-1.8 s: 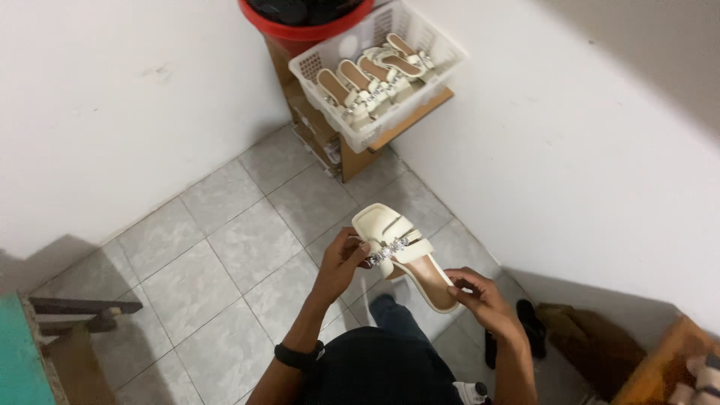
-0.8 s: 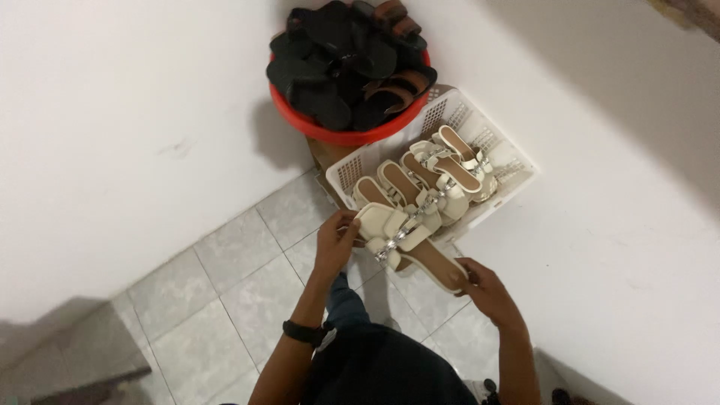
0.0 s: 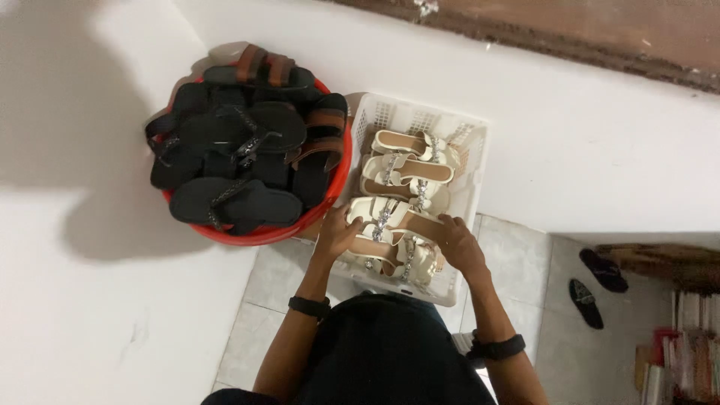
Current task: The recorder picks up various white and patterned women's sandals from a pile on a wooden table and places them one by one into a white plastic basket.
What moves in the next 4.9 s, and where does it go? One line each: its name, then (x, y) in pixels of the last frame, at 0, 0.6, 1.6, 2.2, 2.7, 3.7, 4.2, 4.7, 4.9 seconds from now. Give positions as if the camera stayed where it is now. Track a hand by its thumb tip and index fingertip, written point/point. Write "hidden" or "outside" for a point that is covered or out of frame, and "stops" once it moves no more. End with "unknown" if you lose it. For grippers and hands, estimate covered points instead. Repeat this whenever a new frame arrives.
cream sandal with silver chain: (396, 222) (394, 218) (398, 201) (434, 252) stops
left hand: (362, 217)/(353, 207) (368, 222)/(362, 207) (380, 222)/(378, 200) (505, 289)/(497, 248) outside outside outside outside outside
right hand: (437, 237)/(440, 216) (422, 234)/(432, 212) (423, 224)/(429, 203) (582, 326)/(592, 296) outside outside outside outside outside

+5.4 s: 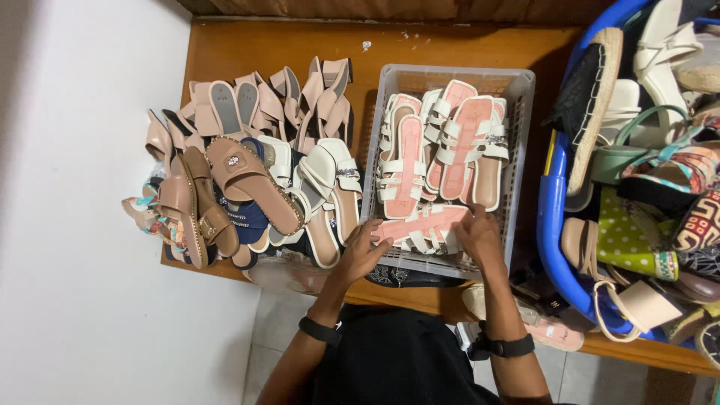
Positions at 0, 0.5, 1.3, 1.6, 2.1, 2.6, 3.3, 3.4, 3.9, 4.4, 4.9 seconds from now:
cream sandal with silver chain: hidden hidden (305, 310) outside outside outside outside outside outside outside outside
left hand: (390, 239)/(379, 221) (404, 279)/(384, 212) outside outside outside outside outside outside outside outside outside
right hand: (455, 224)/(471, 209) (442, 236)/(434, 217) outside outside outside outside outside outside outside outside outside

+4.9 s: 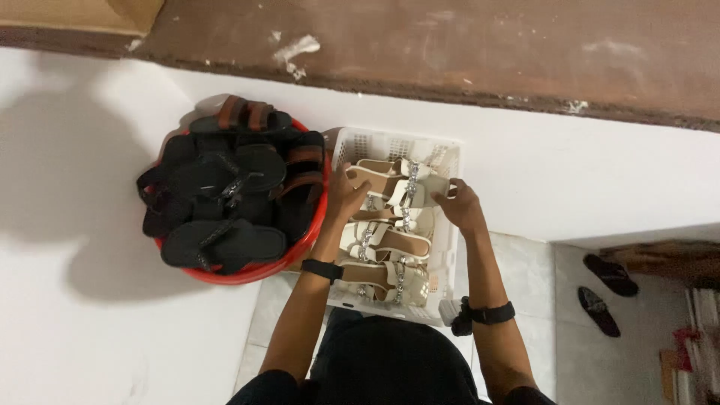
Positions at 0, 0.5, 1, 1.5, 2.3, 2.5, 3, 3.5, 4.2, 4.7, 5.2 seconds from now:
cream sandal with silver chain: (399, 187) (396, 198) (398, 195) (403, 240) stops
left hand: (368, 180)/(348, 161) (366, 187)/(359, 177) (378, 189)/(372, 176) (359, 224)/(369, 210) (506, 403)/(508, 361) outside outside outside outside outside outside
right hand: (434, 193)/(453, 181) (423, 203)/(441, 192) (418, 202)/(430, 191) (482, 246)/(483, 221) outside outside outside outside outside outside outside

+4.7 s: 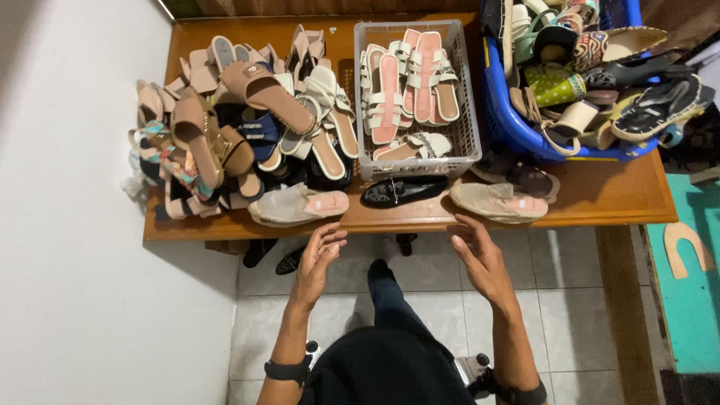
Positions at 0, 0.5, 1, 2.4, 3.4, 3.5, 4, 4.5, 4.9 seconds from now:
cream sandal with silver chain: (412, 147) (412, 147) (405, 159) (386, 201) outside outside outside outside outside
left hand: (334, 246)/(337, 225) (363, 181)/(363, 173) (385, 159)/(383, 157) (343, 219)/(341, 213) outside outside outside outside outside
right hand: (453, 237)/(457, 217) (432, 172)/(437, 164) (420, 162)/(426, 159) (423, 181)/(423, 164) outside outside outside outside outside

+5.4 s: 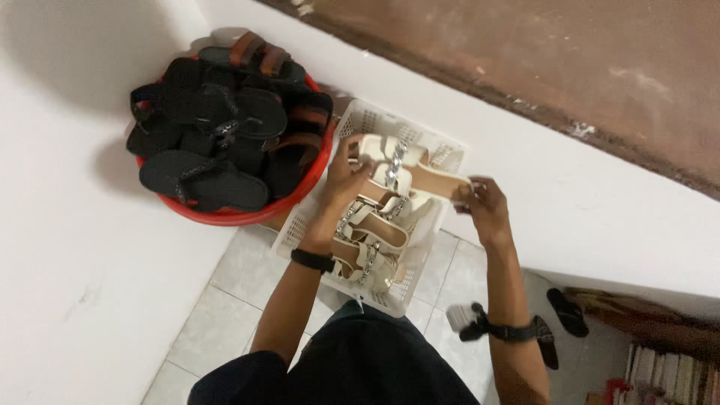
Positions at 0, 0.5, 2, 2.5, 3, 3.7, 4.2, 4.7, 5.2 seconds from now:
left hand: (376, 164)/(367, 137) (384, 122)/(371, 110) (378, 163)/(377, 149) (395, 179)/(388, 178) (385, 200)/(378, 200) (391, 209)/(392, 189) (507, 324)/(516, 299) outside outside
right hand: (464, 186)/(466, 181) (454, 144)/(455, 128) (414, 173)/(412, 157) (403, 186)/(398, 172) (397, 213)/(397, 192) (453, 236)/(458, 216) (578, 388)/(585, 360) outside outside

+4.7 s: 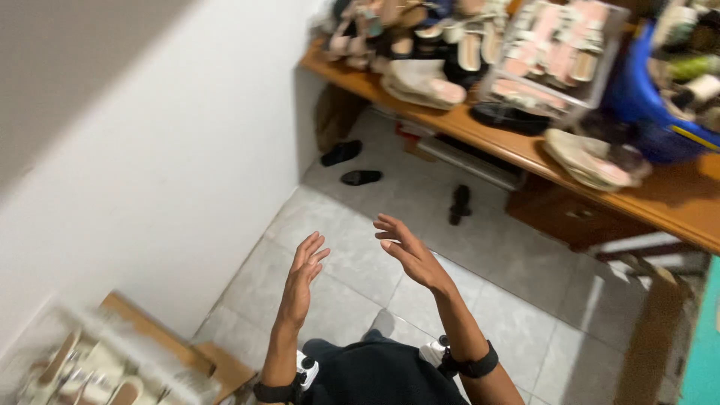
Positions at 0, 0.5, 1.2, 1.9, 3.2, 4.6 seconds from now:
white sandal with pink insole: (526, 97) (526, 97) (526, 97) (494, 114) (481, 129) hidden
left hand: (313, 256)/(317, 233) (434, 167)/(437, 154) (466, 44)/(470, 39) (489, 31)/(492, 36) (496, 46)/(497, 41) (366, 114)/(363, 121)
right hand: (383, 242)/(381, 218) (498, 186)/(498, 169) (535, 71)/(542, 61) (536, 43)/(537, 44) (528, 70)/(526, 72) (430, 97)/(419, 97)

